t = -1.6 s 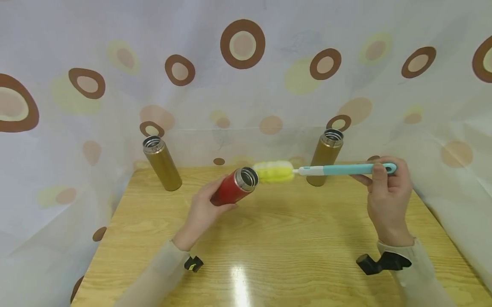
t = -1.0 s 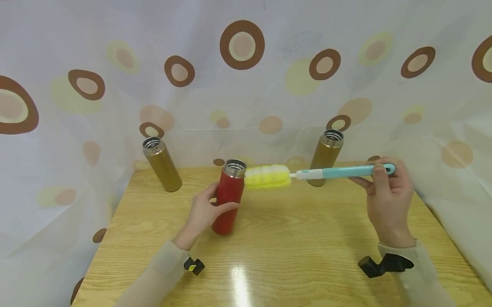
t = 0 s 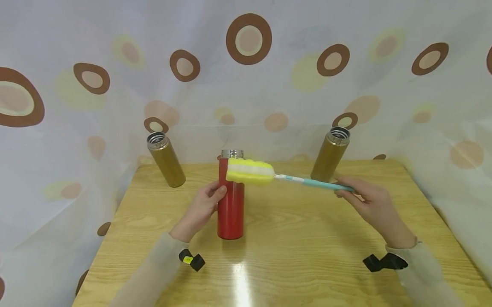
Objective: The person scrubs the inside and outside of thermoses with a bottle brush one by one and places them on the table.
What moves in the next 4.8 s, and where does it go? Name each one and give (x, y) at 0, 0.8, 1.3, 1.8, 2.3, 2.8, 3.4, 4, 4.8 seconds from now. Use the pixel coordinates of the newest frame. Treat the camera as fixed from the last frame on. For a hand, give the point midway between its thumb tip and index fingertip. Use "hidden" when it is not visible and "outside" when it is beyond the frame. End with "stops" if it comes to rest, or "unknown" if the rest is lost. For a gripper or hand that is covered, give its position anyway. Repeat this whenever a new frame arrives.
red thermos: (231, 196) (236, 197) (237, 195) (239, 188) (233, 173) (229, 174) (240, 185) (232, 177) (235, 186)
bottle brush with yellow sponge and blue handle: (290, 178) (284, 169) (284, 170) (285, 168) (282, 192) (281, 196) (286, 160) (279, 186) (282, 165)
left hand: (236, 182) (239, 179) (238, 178) (239, 171) (232, 161) (230, 161) (240, 172) (232, 164) (240, 168)
right hand: (339, 185) (333, 186) (331, 188) (332, 189) (330, 196) (330, 197) (332, 178) (327, 193) (330, 181)

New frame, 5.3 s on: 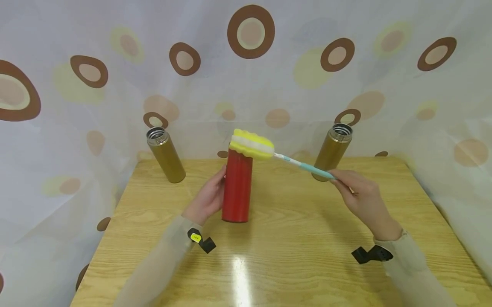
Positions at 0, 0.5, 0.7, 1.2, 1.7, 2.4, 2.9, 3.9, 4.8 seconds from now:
red thermos: (238, 181) (234, 172) (231, 170) (234, 179) (237, 183) (230, 170) (231, 178) (229, 171) (240, 186)
bottle brush with yellow sponge and blue handle: (284, 159) (280, 182) (279, 199) (285, 174) (283, 164) (276, 204) (282, 181) (276, 199) (283, 161)
left hand: (238, 165) (233, 160) (230, 157) (236, 164) (243, 166) (229, 160) (234, 164) (229, 161) (242, 170)
right hand: (331, 178) (329, 191) (330, 199) (335, 188) (328, 180) (327, 200) (330, 186) (326, 197) (330, 180)

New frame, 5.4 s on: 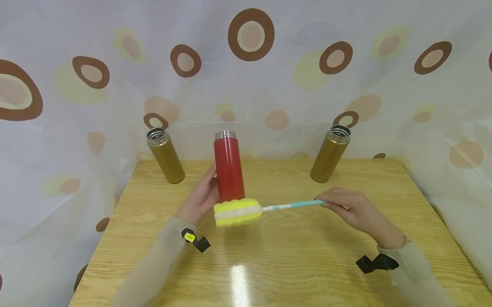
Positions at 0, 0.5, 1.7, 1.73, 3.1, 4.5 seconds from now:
red thermos: (229, 171) (229, 175) (228, 172) (228, 172) (236, 191) (211, 160)
bottle brush with yellow sponge and blue handle: (274, 208) (275, 205) (275, 202) (274, 205) (281, 164) (295, 189)
left hand: (228, 161) (230, 162) (230, 161) (231, 160) (238, 170) (216, 152)
right hand: (323, 202) (326, 199) (322, 200) (322, 201) (329, 181) (341, 191)

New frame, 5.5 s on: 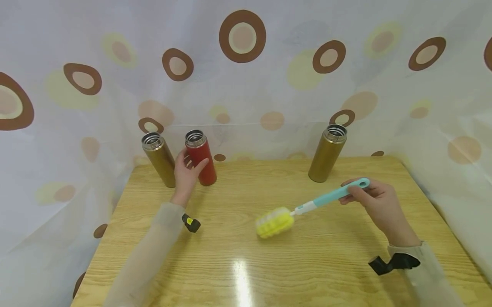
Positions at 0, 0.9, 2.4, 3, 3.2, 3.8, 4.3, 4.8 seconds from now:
bottle brush with yellow sponge and blue handle: (311, 206) (330, 208) (372, 201) (382, 206) (383, 207) (389, 211) stops
left hand: (206, 152) (209, 164) (292, 171) (309, 160) (314, 156) (326, 149) (334, 151) (330, 153)
right hand: (347, 186) (361, 186) (411, 176) (425, 182) (427, 183) (434, 188) (438, 190) (434, 190)

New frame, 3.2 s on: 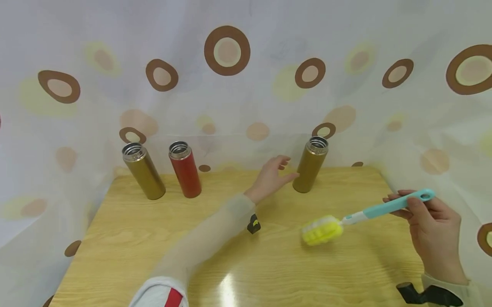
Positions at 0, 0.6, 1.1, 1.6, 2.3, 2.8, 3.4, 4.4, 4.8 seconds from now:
bottle brush with yellow sponge and blue handle: (363, 216) (368, 220) (371, 221) (368, 222) (359, 220) (353, 219) (342, 214) (338, 165) (322, 162)
gold thermos: (310, 165) (310, 165) (311, 166) (306, 167) (293, 181) (276, 193) (257, 206) (251, 214) (251, 215)
left hand: (298, 166) (310, 159) (316, 161) (313, 163) (302, 176) (285, 187) (266, 200) (259, 207) (259, 207)
right hand: (401, 192) (407, 197) (411, 198) (408, 199) (397, 195) (389, 194) (379, 185) (393, 141) (373, 135)

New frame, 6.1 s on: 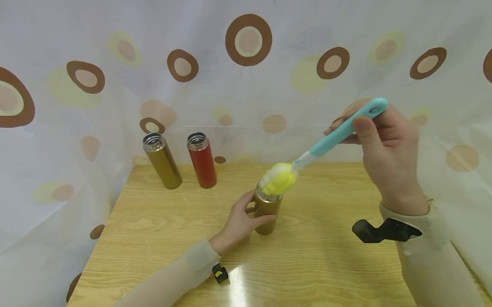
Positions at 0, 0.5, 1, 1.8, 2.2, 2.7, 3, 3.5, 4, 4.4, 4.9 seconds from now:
bottle brush with yellow sponge and blue handle: (311, 154) (301, 156) (289, 159) (280, 170) (272, 186) (270, 193) (271, 188) (279, 181) (279, 184) (272, 190) (290, 180)
gold thermos: (267, 208) (267, 209) (268, 208) (267, 207) (268, 206) (268, 207) (263, 195) (255, 195) stops
left hand: (275, 200) (275, 201) (276, 201) (275, 201) (274, 200) (275, 200) (272, 195) (262, 194) stops
right hand: (348, 119) (330, 121) (307, 128) (289, 144) (272, 164) (274, 170) (287, 167) (315, 159) (316, 164) (304, 175) (330, 163)

